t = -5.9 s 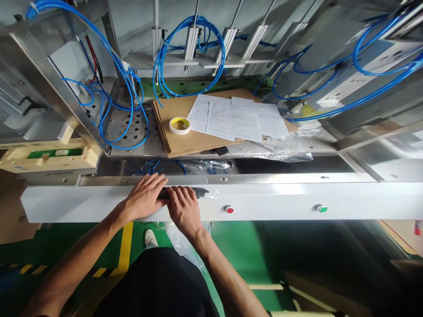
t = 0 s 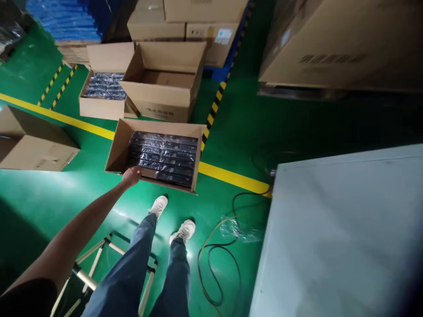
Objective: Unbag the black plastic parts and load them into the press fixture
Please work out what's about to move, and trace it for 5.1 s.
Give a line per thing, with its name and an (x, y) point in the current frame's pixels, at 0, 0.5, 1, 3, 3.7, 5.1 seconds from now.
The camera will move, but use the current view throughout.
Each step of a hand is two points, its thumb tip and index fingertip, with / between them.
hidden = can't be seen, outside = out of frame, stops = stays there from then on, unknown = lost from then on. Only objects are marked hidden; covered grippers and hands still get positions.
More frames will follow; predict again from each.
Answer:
left hand: (146, 175)/(143, 172) (143, 167)/(145, 162) (143, 163)/(143, 164) unknown

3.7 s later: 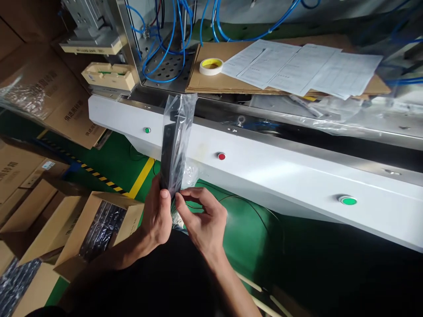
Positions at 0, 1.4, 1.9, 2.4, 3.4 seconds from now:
long black plastic part: (172, 158) hidden hidden (129, 132) (150, 142)
clear plastic bag: (176, 148) hidden (117, 120) (125, 123) (150, 131)
right hand: (177, 195)/(178, 195) (157, 200)/(156, 196) (158, 197)/(155, 197) (160, 192)/(162, 187) (157, 186)/(160, 178)

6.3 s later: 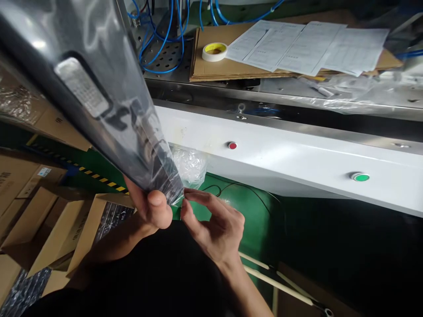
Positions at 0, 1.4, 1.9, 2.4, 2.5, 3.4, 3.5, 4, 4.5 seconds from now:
long black plastic part: hidden hidden hidden hidden (136, 128) (178, 187) (170, 189) (171, 190) (154, 177)
clear plastic bag: (109, 101) (154, 99) (145, 106) (134, 114) (131, 117) (179, 194) (171, 199) (173, 214) (166, 225)
right hand: (183, 198)/(183, 198) (184, 199)/(179, 202) (185, 192)/(182, 198) (198, 181)/(193, 186) (196, 181)/(197, 170) (218, 143)/(205, 147) (229, 145)/(216, 149) (202, 149)/(193, 158) (206, 137)/(201, 148)

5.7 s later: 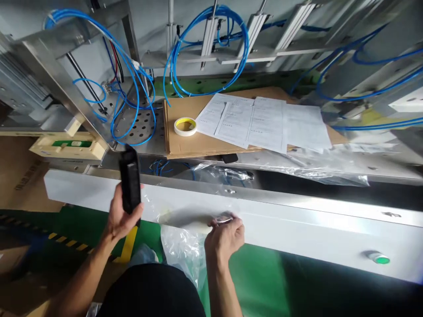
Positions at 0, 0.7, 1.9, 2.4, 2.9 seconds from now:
long black plastic part: (130, 183) (148, 169) (71, 167) (76, 136) (80, 137)
left hand: (143, 199)/(136, 183) (152, 180)/(153, 169) (47, 172)/(63, 178) (57, 139)/(54, 129) (63, 141)/(65, 134)
right hand: (238, 209)/(228, 212) (167, 204)/(176, 187) (81, 167)/(84, 152) (87, 138)/(97, 131) (88, 140)/(97, 133)

